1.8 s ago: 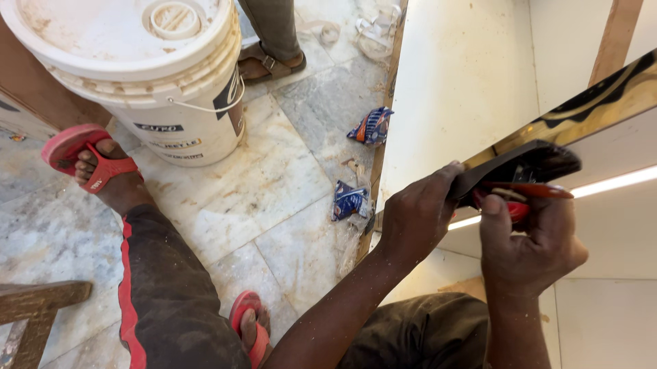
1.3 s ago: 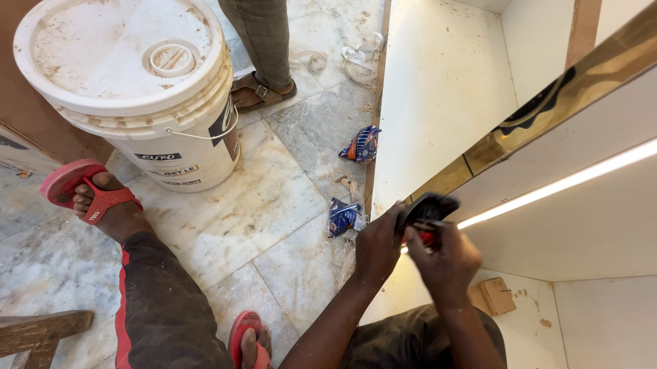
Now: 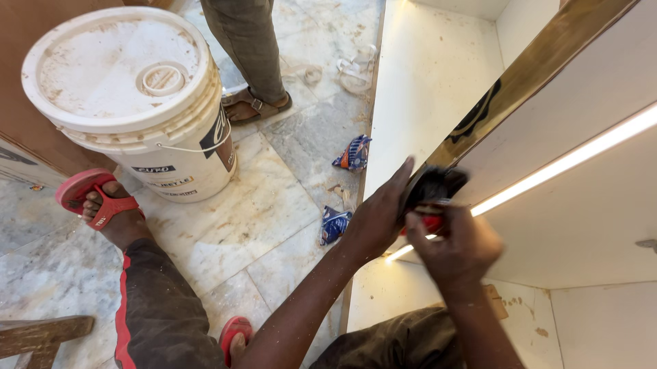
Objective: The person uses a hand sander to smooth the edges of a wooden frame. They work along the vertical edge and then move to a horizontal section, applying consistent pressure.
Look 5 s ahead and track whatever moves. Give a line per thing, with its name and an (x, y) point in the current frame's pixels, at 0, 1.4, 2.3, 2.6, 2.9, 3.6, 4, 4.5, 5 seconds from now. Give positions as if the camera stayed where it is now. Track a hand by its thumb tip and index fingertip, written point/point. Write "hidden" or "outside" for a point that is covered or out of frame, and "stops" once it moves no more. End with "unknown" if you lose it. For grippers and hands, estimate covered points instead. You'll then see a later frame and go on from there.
black and red hand plane: (431, 200) (478, 179) (427, 211) (380, 239) (371, 256) (369, 277) (371, 278) (351, 278) (347, 347)
left hand: (413, 211)/(409, 156) (431, 184)/(429, 134) (406, 209)/(400, 166) (368, 236)/(365, 207) (354, 271)/(358, 254) (385, 238)/(382, 211) (387, 237)/(378, 228) (310, 255)/(306, 259) (359, 351)/(341, 332)
right hand: (413, 211)/(441, 212) (458, 196)/(484, 199) (409, 217)/(434, 215) (367, 247)/(386, 236) (374, 267)/(379, 267) (379, 284)/(366, 286) (375, 283)/(363, 286) (380, 283)/(362, 286) (374, 331)/(356, 357)

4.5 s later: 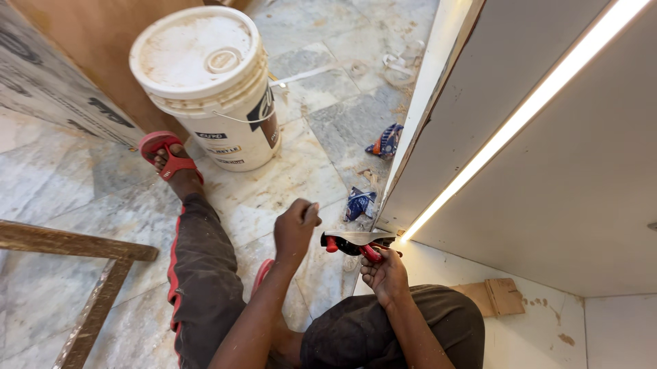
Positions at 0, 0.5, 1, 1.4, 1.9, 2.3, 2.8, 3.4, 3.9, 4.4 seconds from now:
black and red hand plane: (357, 243) (330, 277) (180, 287) (142, 260) (37, 197) outside hidden hidden outside outside
tall wooden stool: (82, 272) (82, 272) (82, 272) (82, 272) outside outside outside outside stops
left hand: (316, 208)/(313, 213) (336, 278)/(326, 264) (190, 296)/(201, 267) (70, 269)/(59, 242) outside outside outside outside unknown
right hand: (384, 251)/(367, 252) (357, 273)/(337, 288) (183, 347)/(206, 295) (138, 281)/(149, 245) (34, 191)/(33, 195) outside outside outside outside outside

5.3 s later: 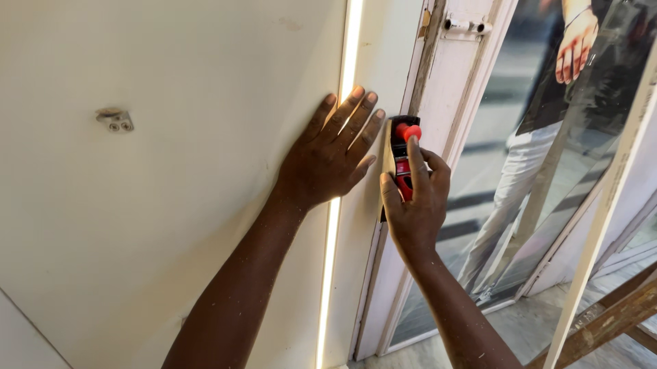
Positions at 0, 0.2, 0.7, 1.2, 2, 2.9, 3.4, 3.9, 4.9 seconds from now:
black and red hand plane: (401, 164) (391, 170) (424, 25) (382, 213) (375, 244) (387, 187) (422, 52) (401, 136) outside
left hand: (375, 157)/(380, 110) (367, 146)/(373, 107) (357, 122)/(376, 85) (354, 44)/(380, 5) (371, 71)/(391, 41) (371, 71)/(389, 39) (362, 65)/(383, 33) (366, 71)/(384, 34) (372, 55)/(390, 16)
right hand: (386, 178)/(414, 139) (373, 183)/(399, 149) (408, 43)/outside (365, 219)/(389, 190) (362, 249)/(381, 222) (370, 206)/(392, 175) (405, 79)/(443, 25) (381, 157)/(409, 116) outside

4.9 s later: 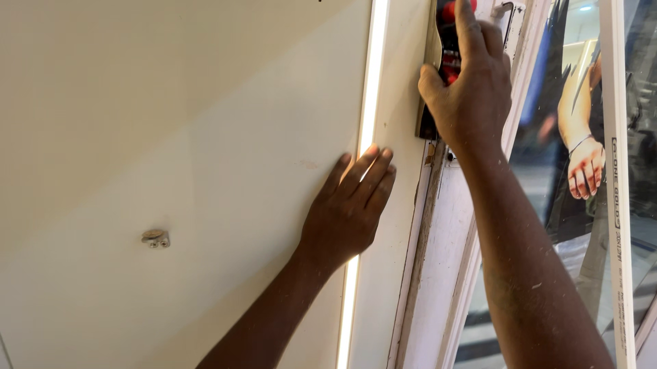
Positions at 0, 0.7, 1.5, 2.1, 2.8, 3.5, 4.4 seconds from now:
black and red hand plane: (445, 62) (427, 122) (435, 121) (444, 79) (451, 61) (433, 135) (418, 205)
left hand: (376, 192)/(391, 163) (379, 118)/(393, 79) (379, 118)/(392, 83) (382, 117)/(394, 82) (384, 119)/(394, 86) (381, 120)/(394, 84) (372, 154)/(385, 121)
right hand: (428, 78)/(468, 6) (411, 141)/(443, 83) (416, 140)/(452, 77) (430, 89)/(453, 37) (436, 72)/(455, 18) (413, 155)/(446, 91) (404, 224)/(432, 183)

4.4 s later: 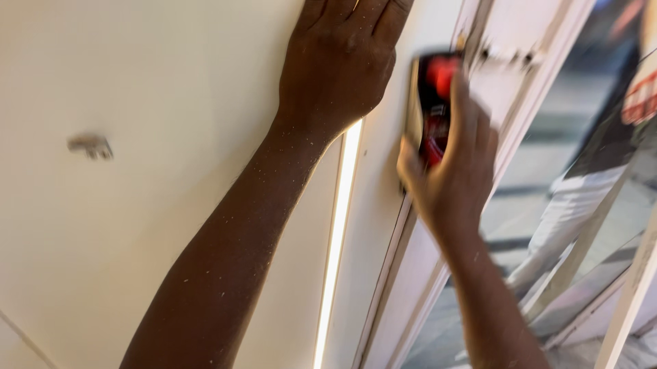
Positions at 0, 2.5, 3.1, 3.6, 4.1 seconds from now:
black and red hand plane: (433, 118) (358, 368) outside outside outside
right hand: (410, 144)/(459, 85) outside/(371, 352) outside/(360, 356) outside outside

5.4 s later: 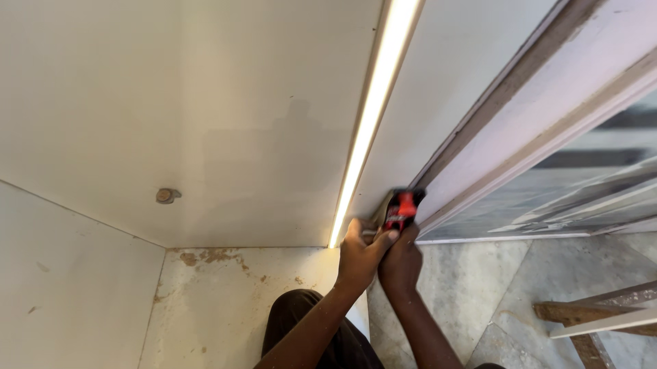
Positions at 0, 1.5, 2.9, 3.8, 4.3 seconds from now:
black and red hand plane: (397, 213) (519, 75) (437, 169) (494, 106) (404, 209)
left hand: (395, 231)/(376, 227) (484, 160)/(437, 141) (420, 213)/(393, 201) (470, 176)/(431, 157) (405, 230)/(385, 225)
right hand: (381, 228)/(407, 220) (458, 136)/(529, 112) (408, 203)/(453, 183) (447, 158)/(498, 149) (394, 227)/(423, 206)

